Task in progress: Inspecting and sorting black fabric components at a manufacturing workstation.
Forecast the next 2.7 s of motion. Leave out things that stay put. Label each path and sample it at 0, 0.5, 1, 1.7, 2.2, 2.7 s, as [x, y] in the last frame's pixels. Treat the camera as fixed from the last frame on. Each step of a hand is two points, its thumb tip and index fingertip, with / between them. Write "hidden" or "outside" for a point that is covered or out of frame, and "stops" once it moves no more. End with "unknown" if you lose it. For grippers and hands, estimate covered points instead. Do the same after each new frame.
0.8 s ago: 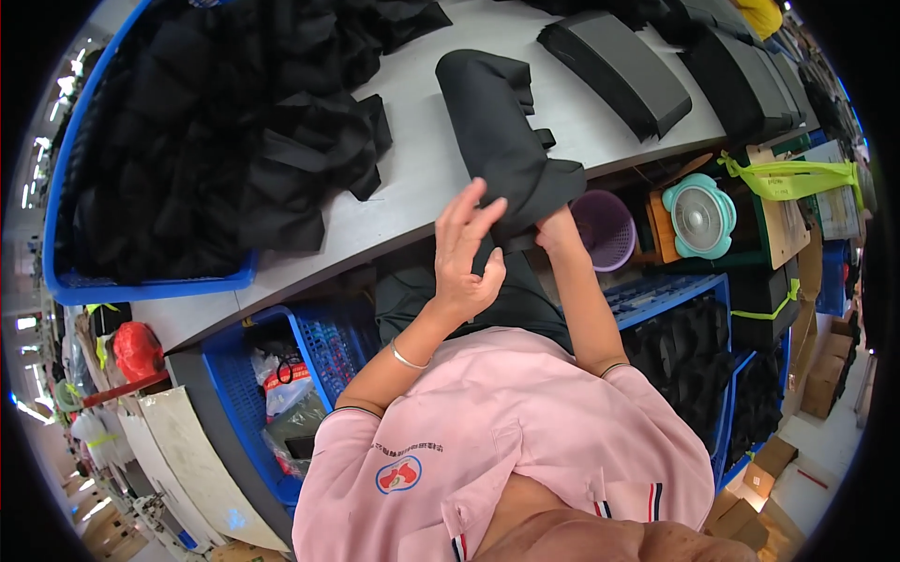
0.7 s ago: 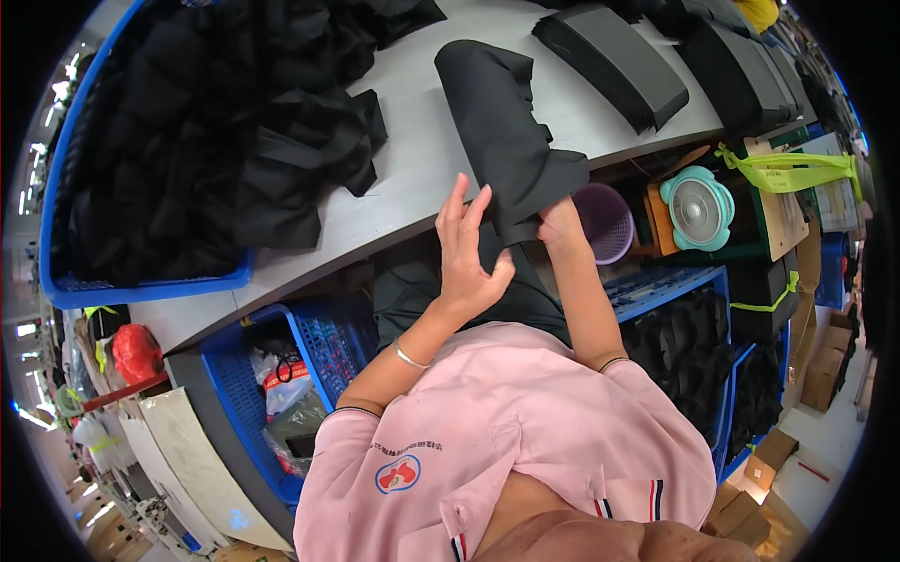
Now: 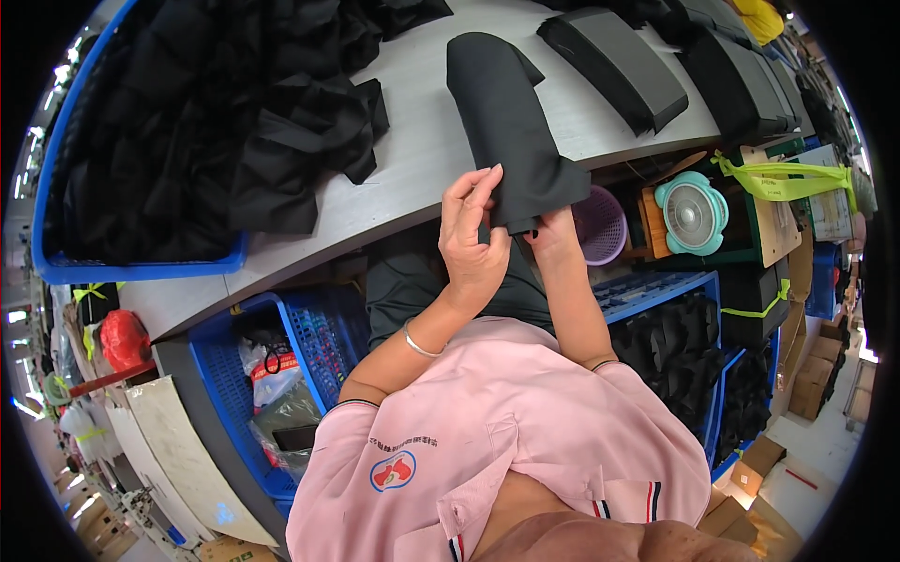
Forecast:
black fabric sleeve with strap: [509, 135] [500, 134] [480, 120] [491, 135] [499, 157] [480, 199]
left hand: [492, 222]/[499, 171] [493, 223]/[493, 174] [439, 206]/[446, 202] [502, 235]/[512, 233] [470, 241]/[467, 241] [456, 211]/[464, 200]
right hand: [542, 167]/[519, 154] [531, 158]/[508, 153] [473, 181]/[477, 157] [458, 198]/[459, 192] [478, 220]/[486, 219] [529, 251]/[532, 239]

